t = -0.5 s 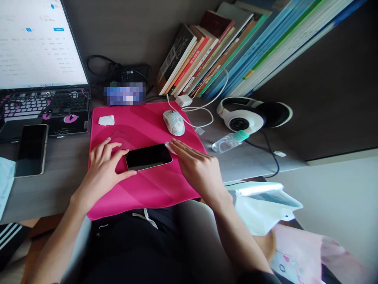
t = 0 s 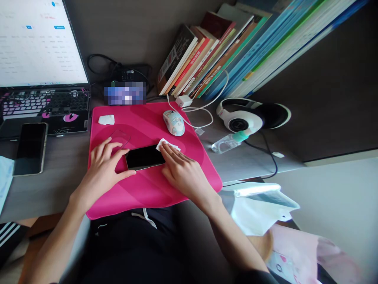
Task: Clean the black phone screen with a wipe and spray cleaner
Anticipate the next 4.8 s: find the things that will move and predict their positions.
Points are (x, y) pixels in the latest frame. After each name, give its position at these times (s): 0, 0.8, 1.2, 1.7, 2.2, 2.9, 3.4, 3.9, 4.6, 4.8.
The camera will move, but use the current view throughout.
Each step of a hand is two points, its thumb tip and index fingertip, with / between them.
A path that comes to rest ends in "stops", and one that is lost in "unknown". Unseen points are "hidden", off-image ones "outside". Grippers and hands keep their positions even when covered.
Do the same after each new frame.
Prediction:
white folded wipe: (166, 145) (162, 150) (159, 148) (155, 154) (152, 150) (152, 161) (142, 152) (133, 150) (160, 157) (163, 147)
left hand: (133, 171)/(129, 152) (133, 171)/(129, 153) (133, 171)/(129, 152) (133, 171)/(128, 151) (132, 171)/(127, 151) (133, 171)/(128, 152) (131, 171)/(127, 152) (126, 168)/(125, 152) (133, 171)/(128, 152) (132, 171)/(127, 152)
right hand: (169, 163)/(159, 147) (163, 170)/(153, 153) (152, 170)/(150, 150) (149, 177)/(147, 157) (141, 174)/(142, 152) (140, 189)/(142, 165) (130, 180)/(132, 158) (121, 178)/(123, 155) (154, 177)/(151, 161) (156, 167)/(154, 148)

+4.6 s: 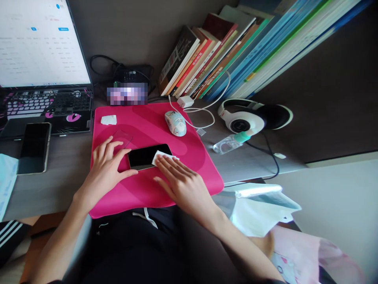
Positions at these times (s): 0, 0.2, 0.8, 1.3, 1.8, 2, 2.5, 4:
white folded wipe: (162, 157) (165, 147) (171, 160) (177, 148) stops
clear screen protector: (123, 136) (123, 136) (123, 136) (123, 136) (117, 145) (118, 145) (117, 142) (109, 138)
left hand: (135, 170)/(130, 151) (134, 171)/(129, 152) (135, 171)/(130, 152) (115, 164)/(103, 141) (111, 159)/(108, 142) (110, 158)/(108, 142) (105, 154)/(106, 143) (102, 149)/(103, 136)
right hand: (156, 177)/(153, 161) (158, 167)/(156, 148) (183, 171)/(164, 160) (182, 151)/(174, 136) (171, 147)/(169, 128) (171, 147)/(169, 128) (170, 148)/(168, 130) (169, 149)/(166, 131)

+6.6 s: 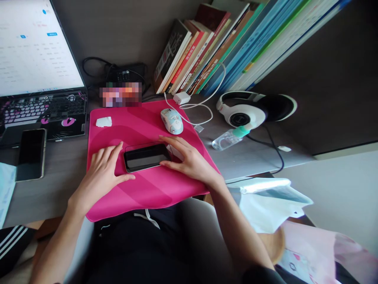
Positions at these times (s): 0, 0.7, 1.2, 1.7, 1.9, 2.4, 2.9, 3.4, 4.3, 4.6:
left hand: (133, 174)/(123, 141) (134, 173)/(128, 151) stops

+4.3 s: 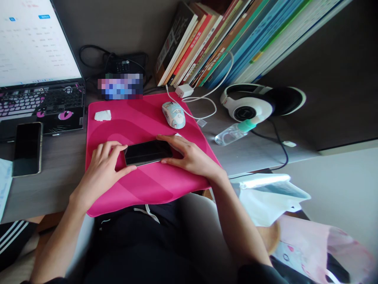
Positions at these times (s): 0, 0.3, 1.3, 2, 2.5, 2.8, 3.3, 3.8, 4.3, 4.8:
white folded wipe: (178, 136) (178, 136) (178, 136) (178, 136) (178, 136) (178, 136) (178, 136) (179, 144) (163, 142) (159, 139)
right hand: (162, 160)/(155, 136) (162, 160)/(156, 136) (162, 160)/(155, 137) (162, 160)/(156, 136) (162, 160)/(157, 135) (162, 160)/(157, 135) (162, 161)/(156, 138) (180, 147)/(171, 137) (171, 153)/(156, 142) (149, 174)/(150, 142)

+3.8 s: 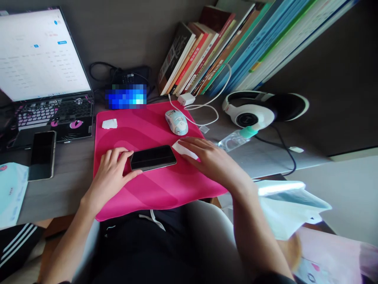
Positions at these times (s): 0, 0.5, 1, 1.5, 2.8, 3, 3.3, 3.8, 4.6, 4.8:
white folded wipe: (184, 150) (168, 148) (164, 145) (169, 154) (162, 146) (165, 153) (158, 144) (154, 151) (139, 148) (138, 161)
left hand: (140, 171)/(134, 152) (140, 171)/(133, 154) (139, 171)/(133, 153) (139, 171)/(133, 153) (139, 172)/(131, 153) (138, 171)/(130, 154) (138, 172)/(132, 154) (137, 173)/(131, 153) (134, 170)/(129, 154) (132, 169)/(127, 156)
right hand: (184, 152)/(176, 143) (176, 158)/(161, 148) (154, 179)/(155, 148) (158, 185)/(157, 158) (155, 174)/(153, 152) (157, 184)/(157, 160) (151, 172)/(149, 150) (149, 180)/(145, 158) (134, 178)/(133, 156) (132, 194)/(132, 168)

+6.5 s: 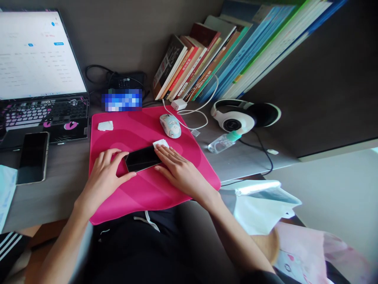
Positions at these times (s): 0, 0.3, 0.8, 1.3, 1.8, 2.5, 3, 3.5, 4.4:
white folded wipe: (161, 145) (164, 152) (161, 149) (157, 143) (158, 148) (152, 153) (140, 158) (129, 160) (157, 152)
right hand: (157, 167)/(153, 149) (160, 174)/(155, 156) (159, 172)/(154, 153) (154, 166)/(149, 146) (157, 170)/(149, 152) (149, 180)/(144, 158) (134, 189)/(131, 165) (124, 193)/(120, 169) (153, 173)/(147, 156)

